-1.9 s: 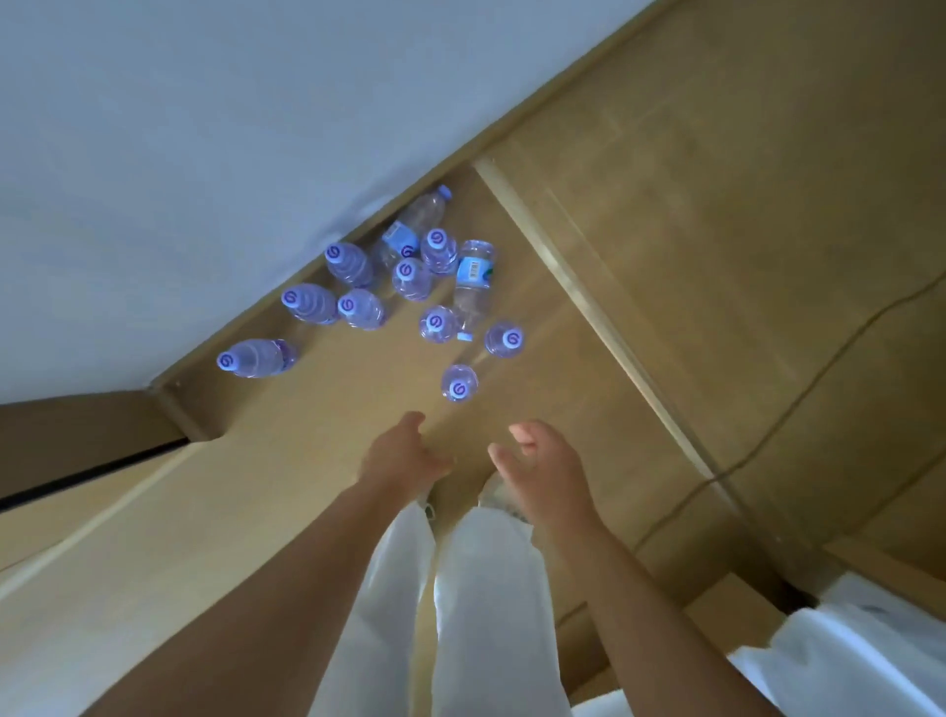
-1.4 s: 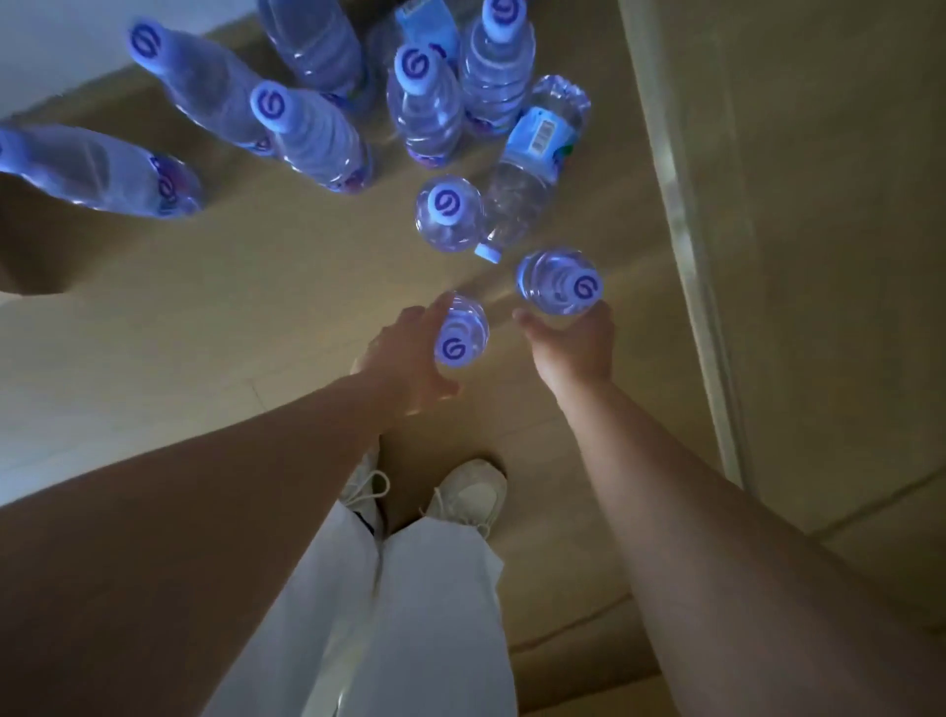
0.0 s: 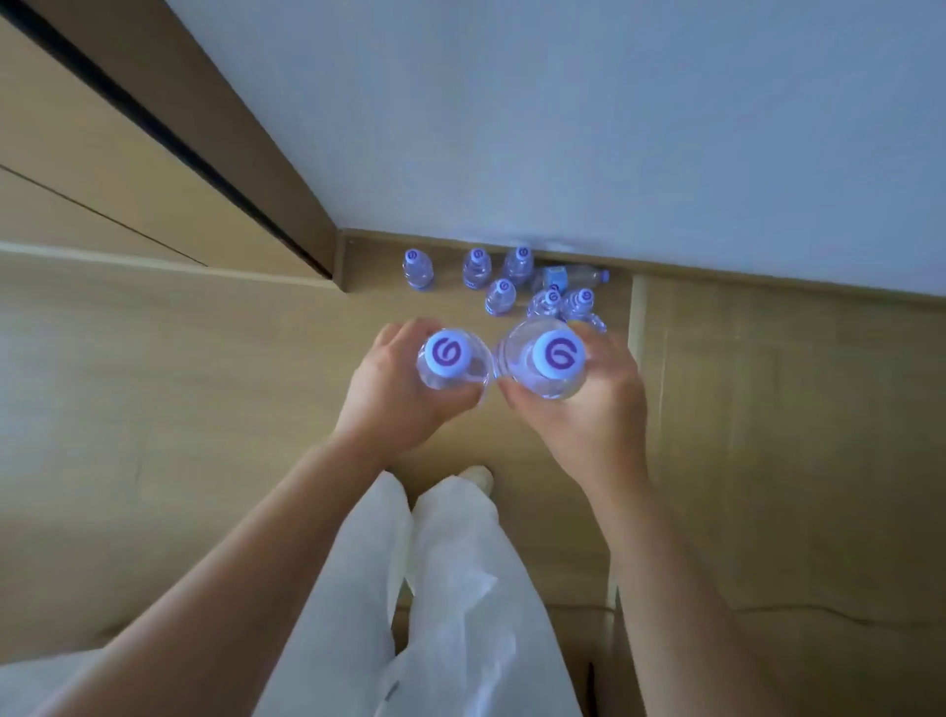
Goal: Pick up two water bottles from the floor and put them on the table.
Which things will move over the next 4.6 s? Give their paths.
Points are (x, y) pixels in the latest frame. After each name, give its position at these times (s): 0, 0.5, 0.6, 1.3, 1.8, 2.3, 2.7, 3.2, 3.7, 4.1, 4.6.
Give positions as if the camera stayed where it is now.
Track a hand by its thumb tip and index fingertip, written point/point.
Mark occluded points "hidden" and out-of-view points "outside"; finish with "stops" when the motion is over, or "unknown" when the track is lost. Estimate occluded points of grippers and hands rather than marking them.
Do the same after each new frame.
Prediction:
clear water bottle with purple cap: (454, 361) outside outside hidden hidden hidden hidden hidden hidden hidden hidden
clear water bottle with purple cap: (544, 358) outside outside hidden hidden hidden hidden hidden hidden hidden hidden
left hand: (485, 389)/(458, 342) outside outside unknown
right hand: (500, 371)/(544, 339) outside outside unknown

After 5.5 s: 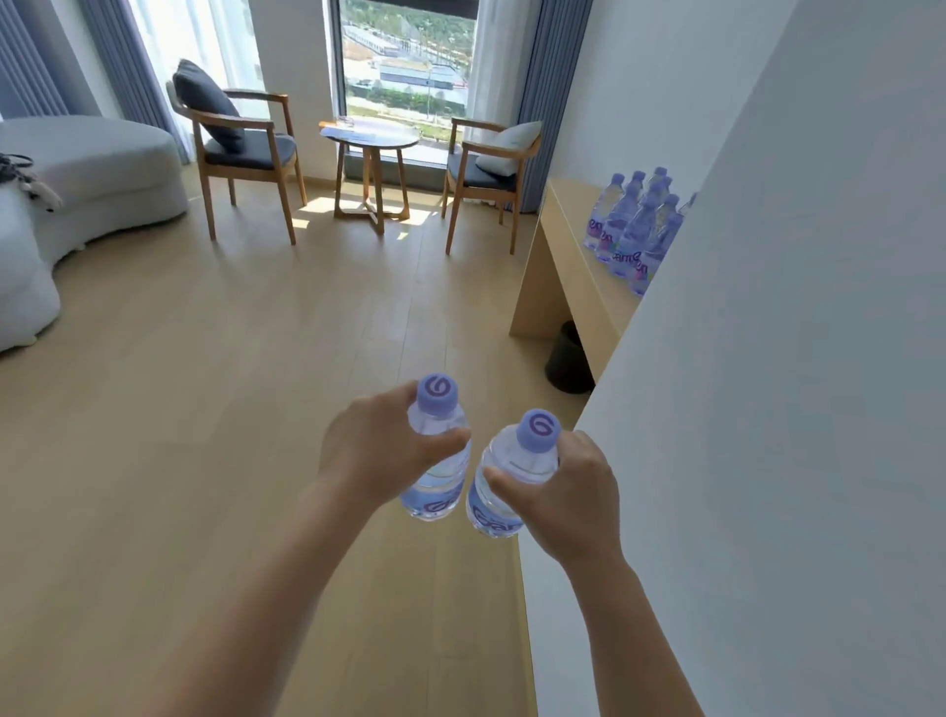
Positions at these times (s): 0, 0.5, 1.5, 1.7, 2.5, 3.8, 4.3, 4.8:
clear water bottle with purple cap: (435, 451) (458, 260) (517, 136) (542, 133) (613, 142) (586, 152) hidden hidden
clear water bottle with purple cap: (513, 475) (502, 258) (536, 148) (558, 143) (616, 156) (597, 152) hidden hidden
left hand: (462, 425)/(438, 416) (477, 251)/(462, 255) (529, 144)/(527, 148) (554, 147)/(549, 147) (623, 161)/(628, 169) (543, 198)/(560, 206) (475, 239)/(486, 254) (492, 343)/(506, 367)
right hand: (488, 467)/(525, 460) (492, 278)/(515, 276) (537, 168)/(547, 170) (560, 165)/(567, 167) (616, 181)/(623, 182) (529, 200)/(537, 211) (448, 242)/(442, 259) (442, 334)/(428, 360)

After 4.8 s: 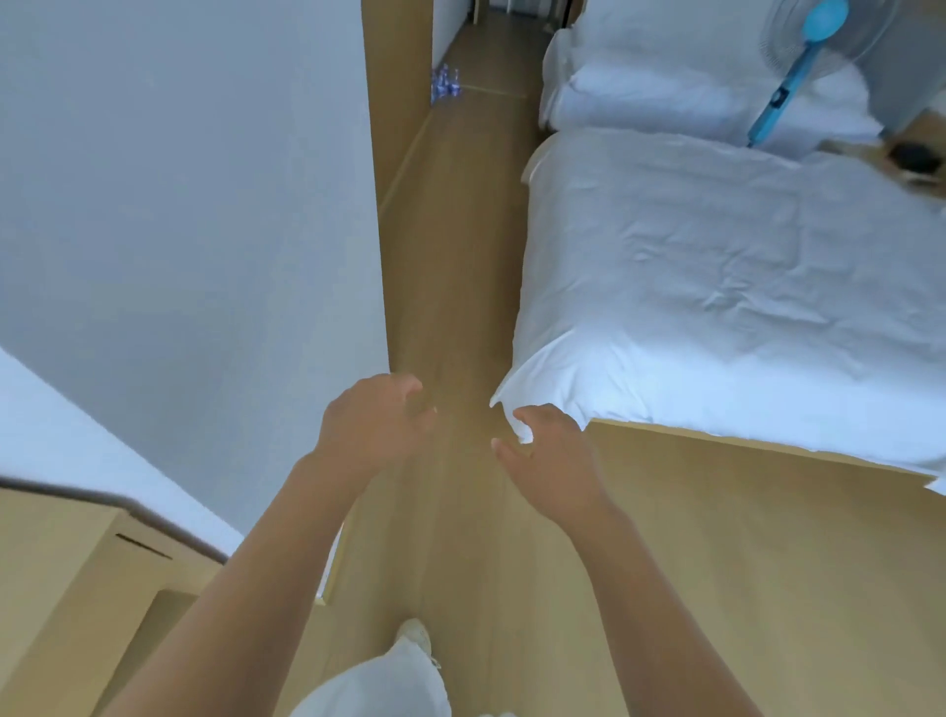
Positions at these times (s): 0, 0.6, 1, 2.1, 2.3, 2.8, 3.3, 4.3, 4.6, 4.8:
left hand: (431, 398)/(418, 377) (458, 224)/(450, 217) (480, 139)/(472, 136) (482, 55)/(476, 57) (493, 40)/(487, 44) (487, 22)/(482, 24) (480, 1)/(476, 4) outside stops
right hand: (496, 431)/(512, 403) (505, 252)/(517, 244) (518, 159)/(527, 157) (501, 70)/(509, 75) (509, 51)/(516, 55) (504, 32)/(509, 34) (494, 12)/(499, 15) outside stops

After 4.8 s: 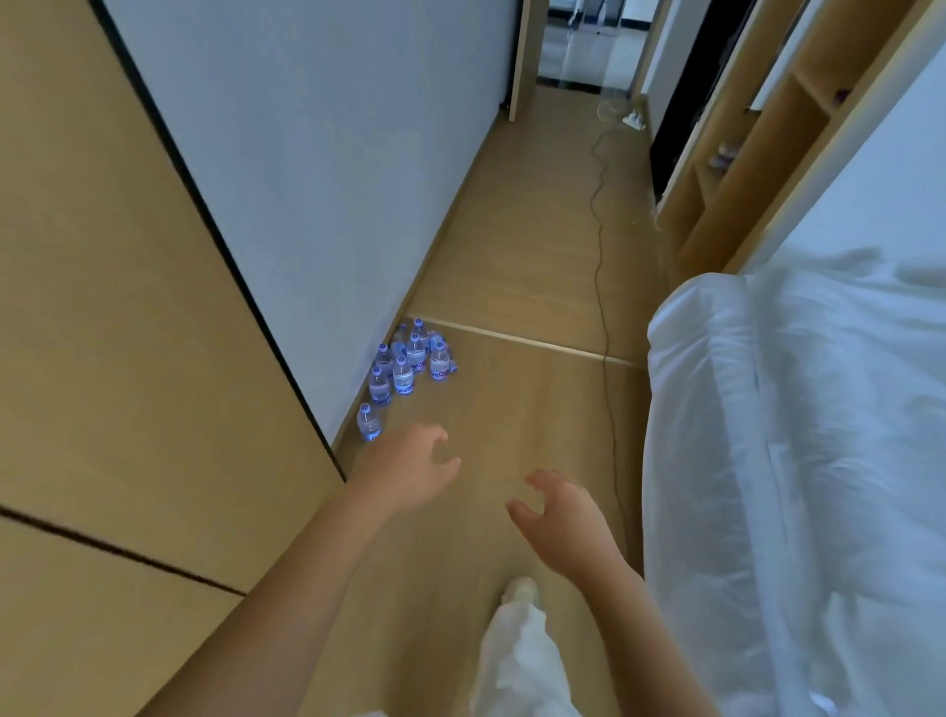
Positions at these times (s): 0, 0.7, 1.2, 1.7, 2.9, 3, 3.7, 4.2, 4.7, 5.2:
clear water bottle with purple cap: (439, 361) (439, 361) (439, 361) (439, 361) (443, 360) (443, 362) (461, 300) (491, 277) (570, 423) outside
clear water bottle with purple cap: (445, 356) (445, 356) (445, 356) (445, 356) (442, 347) (447, 349) (466, 292) (468, 258) (486, 384) outside
left hand: (459, 451)/(447, 426) (495, 274)/(490, 275) (464, 224)/(468, 222) (467, 291)/(449, 301) (449, 353)/(431, 358) (449, 353)/(430, 359) (470, 280)/(448, 288) (504, 242)/(483, 251) (571, 374)/(590, 412) outside
right hand: (509, 494)/(524, 466) (533, 280)/(533, 278) (493, 234)/(493, 237) (472, 265)/(467, 268) (449, 358)/(441, 360) (453, 351)/(442, 356) (475, 283)/(452, 273) (499, 237)/(467, 240) (537, 363)/(487, 364) outside

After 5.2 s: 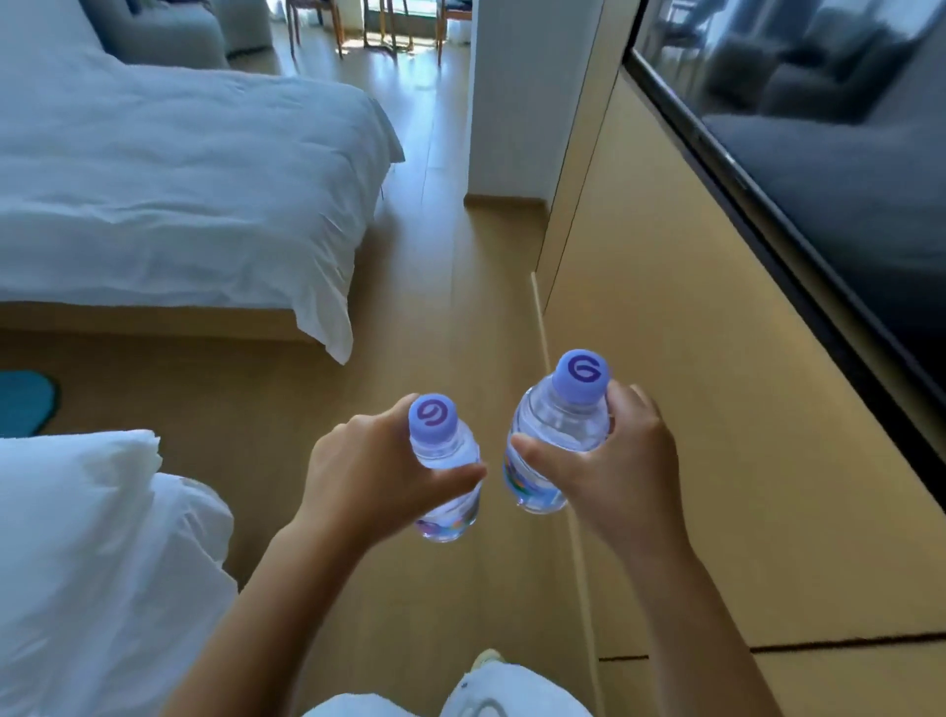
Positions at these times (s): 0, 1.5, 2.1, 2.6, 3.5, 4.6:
clear water bottle with purple cap: (443, 470) (417, 59) (403, 10) outside outside outside
clear water bottle with purple cap: (554, 433) (454, 54) (432, 17) outside outside outside
left hand: (479, 470)/(442, 429) (430, 59)/(415, 58) (414, 17)/(402, 4) outside outside outside
right hand: (517, 441)/(564, 408) (441, 53)/(456, 45) (423, 16)/(433, 12) outside outside outside

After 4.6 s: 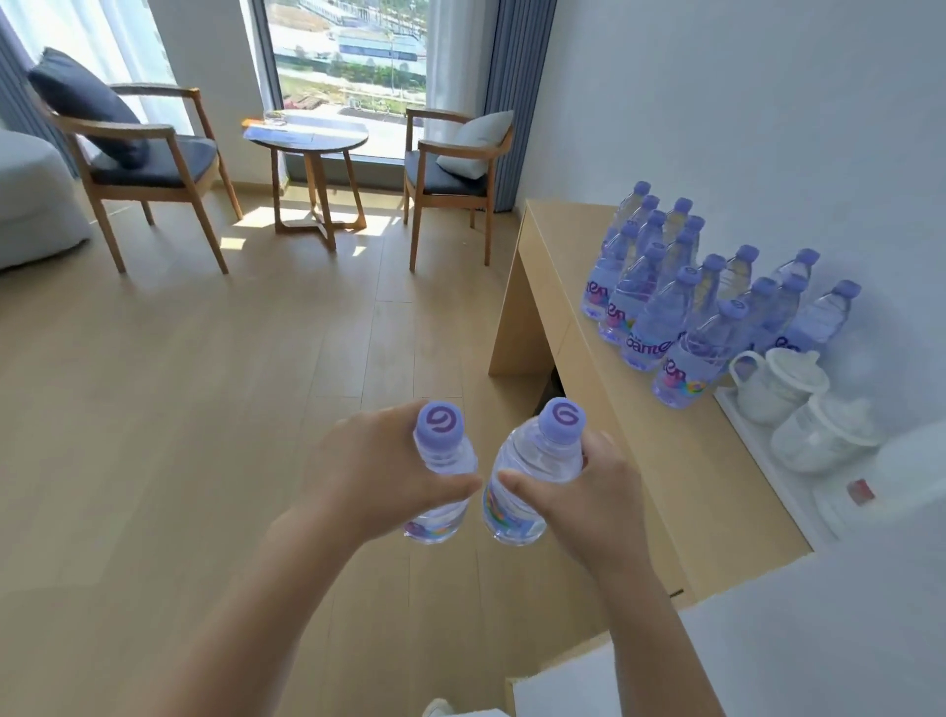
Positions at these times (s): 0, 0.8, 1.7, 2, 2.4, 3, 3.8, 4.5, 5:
clear water bottle with purple cap: (439, 473) (490, 218) (595, 214) (598, 214) (596, 229) hidden hidden hidden hidden
clear water bottle with purple cap: (532, 473) (532, 231) (603, 226) (603, 223) (600, 218) hidden hidden hidden hidden
left hand: (473, 480)/(441, 445) (505, 212)/(494, 204) (599, 209)/(597, 201) (595, 211)/(610, 198) (565, 245)/(576, 253) (493, 325)/(513, 349) outside unknown
right hand: (503, 476)/(542, 459) (518, 227)/(537, 224) (591, 222)/(606, 228) (590, 220)/(629, 225) (570, 227)/(602, 238) (462, 340)/(468, 372) outside unknown

